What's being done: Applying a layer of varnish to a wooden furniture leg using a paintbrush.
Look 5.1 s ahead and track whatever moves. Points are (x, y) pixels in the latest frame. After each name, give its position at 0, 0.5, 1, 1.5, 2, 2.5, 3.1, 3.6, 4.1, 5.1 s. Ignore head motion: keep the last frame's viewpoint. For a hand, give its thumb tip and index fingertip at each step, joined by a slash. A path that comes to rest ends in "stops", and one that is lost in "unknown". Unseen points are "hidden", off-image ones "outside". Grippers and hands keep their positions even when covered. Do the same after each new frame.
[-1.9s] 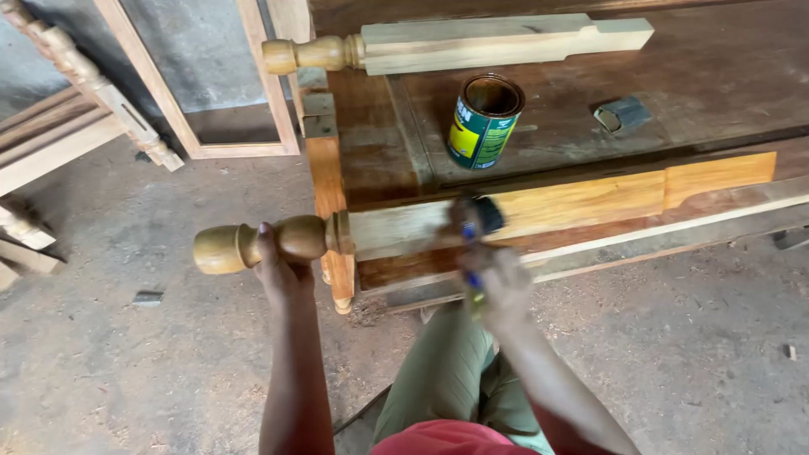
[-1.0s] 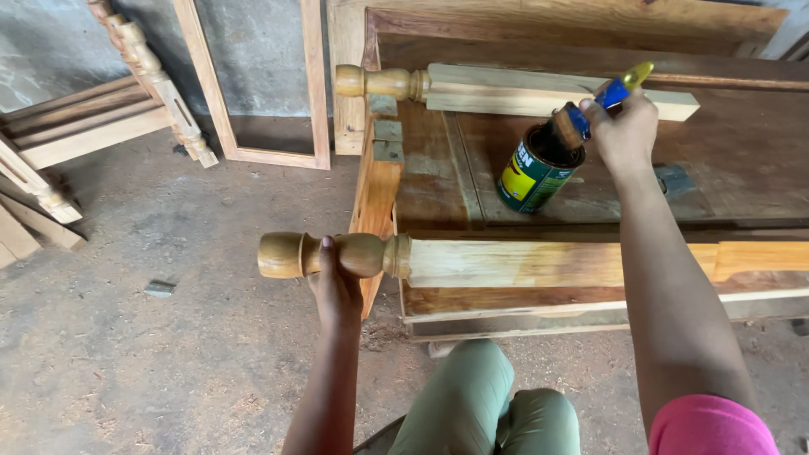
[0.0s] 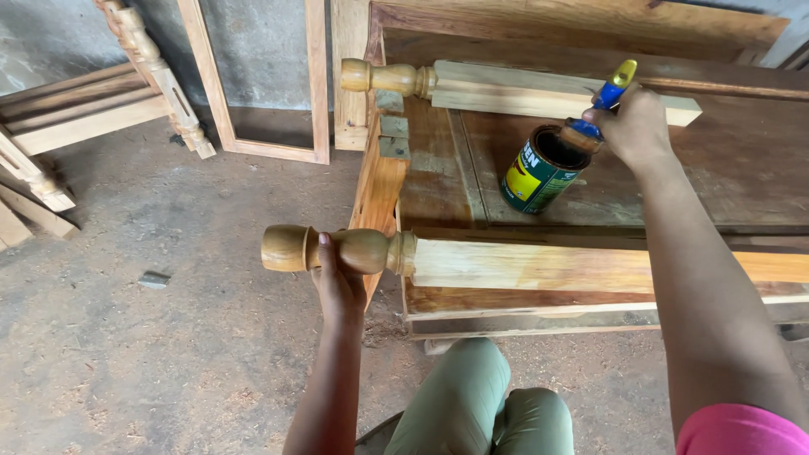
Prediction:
turned wooden furniture leg: (556, 267) (554, 263) (561, 262) (545, 249) (540, 247) (548, 240) (540, 241) (546, 245) (538, 244) (550, 246)
blue-handled paintbrush: (599, 111) (588, 119) (628, 107) (617, 108) (671, 167) (515, 257) (598, 279) (527, 265) (511, 265) (502, 261)
left hand: (319, 242)/(326, 232) (325, 239)/(323, 228) (331, 242)/(321, 227) (336, 246)/(322, 232) (337, 245)/(320, 228) (337, 248)/(328, 233) (338, 252)/(328, 236) stops
right hand: (584, 114)/(602, 104) (577, 122)/(598, 110) (623, 99)/(645, 102) (604, 103)/(629, 96) (702, 169)/(710, 171) (526, 252)/(535, 247) (610, 280)/(630, 282) (529, 258)/(542, 254) (515, 262)/(529, 259) (510, 260)/(524, 254)

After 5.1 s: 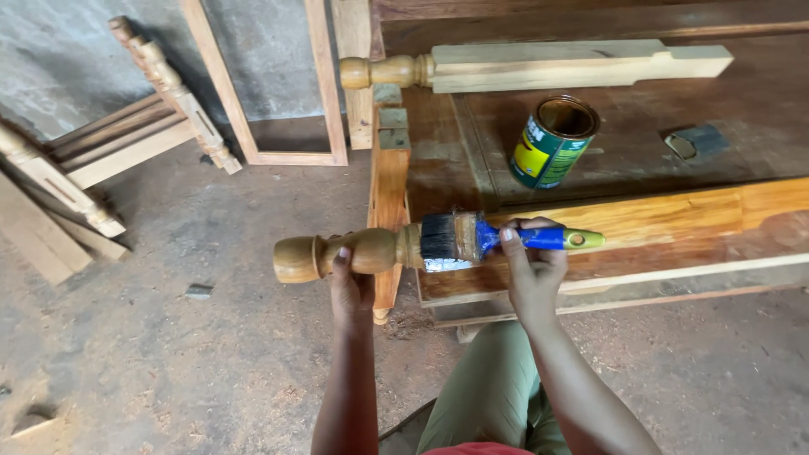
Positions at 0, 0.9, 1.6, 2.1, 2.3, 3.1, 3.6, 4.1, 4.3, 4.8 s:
turned wooden furniture leg: (556, 219) (549, 224) (548, 228) (554, 226) (544, 219) (556, 221) (547, 230) (548, 234) (555, 236) (555, 243)
blue-handled paintbrush: (503, 238) (502, 289) (710, 278) (503, 304) (626, 254) (590, 270) outside outside outside outside
left hand: (344, 253)/(335, 232) (337, 250)/(338, 232) (335, 250)/(338, 232) (338, 249)/(340, 231) (335, 248)/(339, 230) (344, 244)/(345, 226) (339, 243)/(343, 224) (338, 240)/(345, 221) (343, 231)/(351, 212) (339, 259)/(338, 244)
right hand: (511, 236)/(526, 229) (492, 298)/(499, 304) (707, 273)/(720, 277) (496, 317)/(508, 310) (626, 254)/(634, 258) (578, 274)/(590, 273) outside outside outside outside

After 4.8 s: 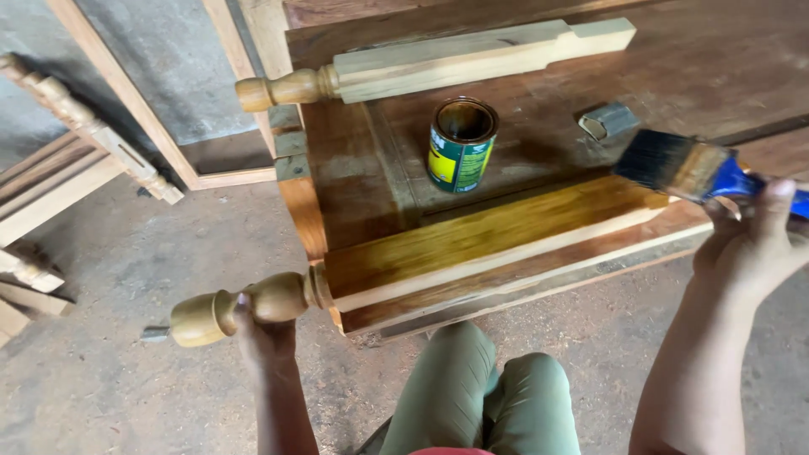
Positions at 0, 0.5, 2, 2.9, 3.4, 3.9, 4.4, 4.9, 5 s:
turned wooden furniture leg: (470, 249) (469, 257) (470, 236) (465, 238) (455, 242) (459, 230) (450, 244) stops
blue-handled paintbrush: (733, 181) (562, 76) (492, 67) (458, 91) (567, 111) (483, 254) (562, 242) (352, 335) (399, 318)
left hand: (242, 300)/(250, 281) (244, 345)/(246, 301) (250, 297)/(259, 279) (252, 296)/(263, 277) (247, 298)/(260, 276) (245, 297)/(261, 277) (243, 299)/(257, 276) (248, 297)/(258, 276) (249, 295)/(264, 275)
right hand: (781, 198)/(771, 192) (557, 64)/(578, 57) (485, 64)/(494, 53) (452, 104)/(471, 78) (585, 98)/(607, 92) (494, 252)/(509, 245) (561, 236)/(567, 240) (350, 348)/(354, 349) (394, 332)/(419, 319)

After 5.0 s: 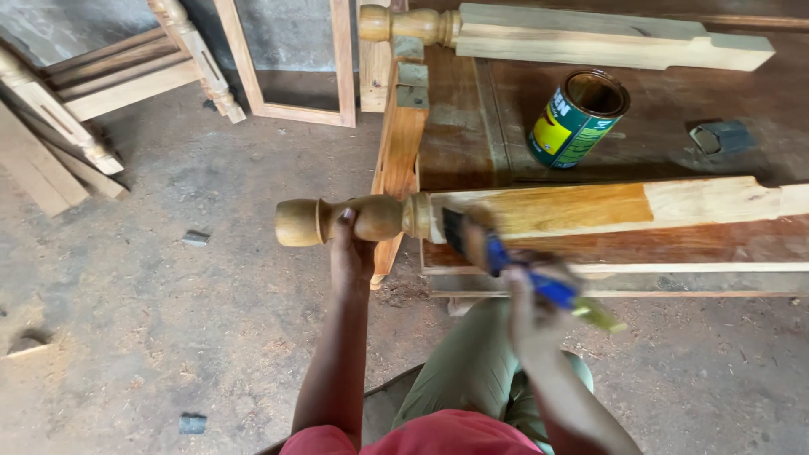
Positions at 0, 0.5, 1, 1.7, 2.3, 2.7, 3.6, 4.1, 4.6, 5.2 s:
turned wooden furniture leg: (562, 210) (569, 194) (569, 216) (564, 203) (565, 205) (571, 204) (565, 211) (562, 211) (570, 210) (563, 215)
blue-handled paintbrush: (521, 265) (528, 216) (539, 200) (521, 226) (534, 238) (566, 228) (468, 286) (663, 262) (501, 271) outside
right hand: (511, 277)/(543, 270) (534, 210)/(549, 205) (544, 195)/(564, 186) (525, 221)/(539, 216) (538, 232)/(553, 229) (566, 226)/(581, 223) (462, 304)/(471, 309) (659, 260)/(676, 273) (494, 282)/(503, 279) outside

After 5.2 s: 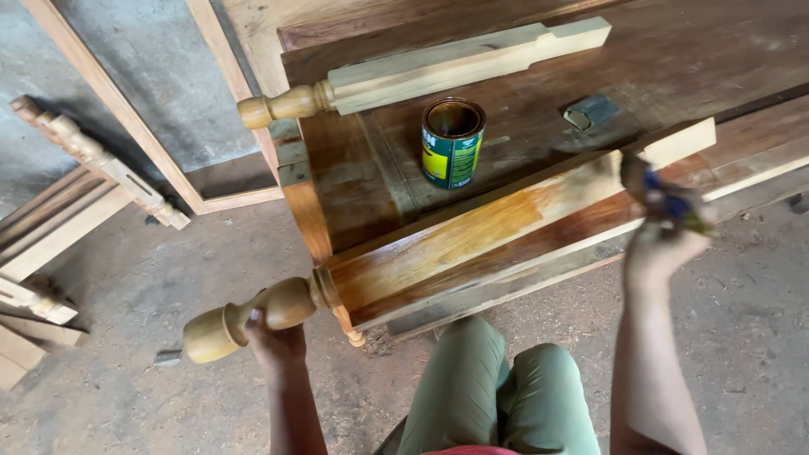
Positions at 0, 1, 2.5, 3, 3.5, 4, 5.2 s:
turned wooden furniture leg: (458, 240) (469, 229) (458, 226) (456, 227) (452, 225) (448, 228) (442, 235)
blue-handled paintbrush: (664, 198) (633, 221) (540, 224) (685, 166) (624, 210) (719, 160) (658, 200)
right hand: (658, 186)/(662, 192) (633, 222)/(646, 223) (548, 224)/(545, 225) (686, 165)/(699, 166) (622, 211)/(643, 208) (720, 152)/(729, 156) (657, 186)/(662, 193)

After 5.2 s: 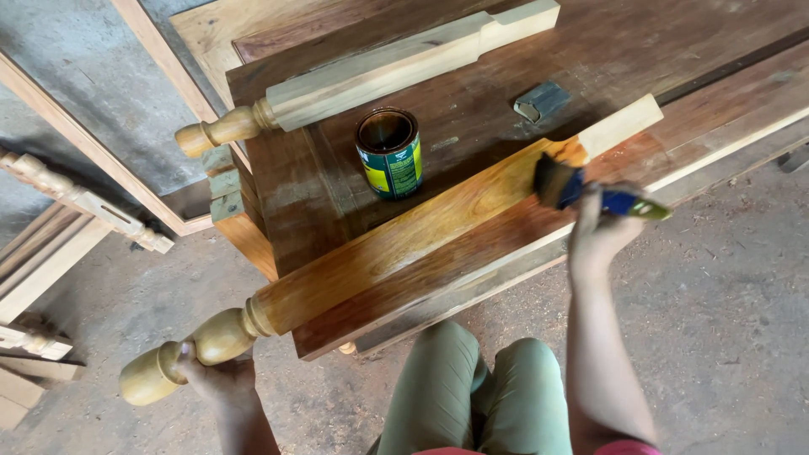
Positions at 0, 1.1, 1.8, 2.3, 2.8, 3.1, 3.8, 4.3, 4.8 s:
turned wooden furniture leg: (394, 246) (400, 243) (403, 239) (407, 234) (405, 238) (408, 232) (410, 232) (400, 237) (406, 246)
blue-handled paintbrush: (597, 196) (417, 315) (552, 208) (396, 283) (508, 229) (488, 255) (361, 329) (523, 224) (483, 229)
right hand: (593, 182)/(600, 189) (422, 301)/(442, 300) (554, 197)/(555, 205) (379, 280)/(395, 272) (503, 213)/(508, 228) (487, 244)/(497, 251) (339, 344)/(345, 337) (522, 208)/(530, 213) (507, 216)/(496, 225)

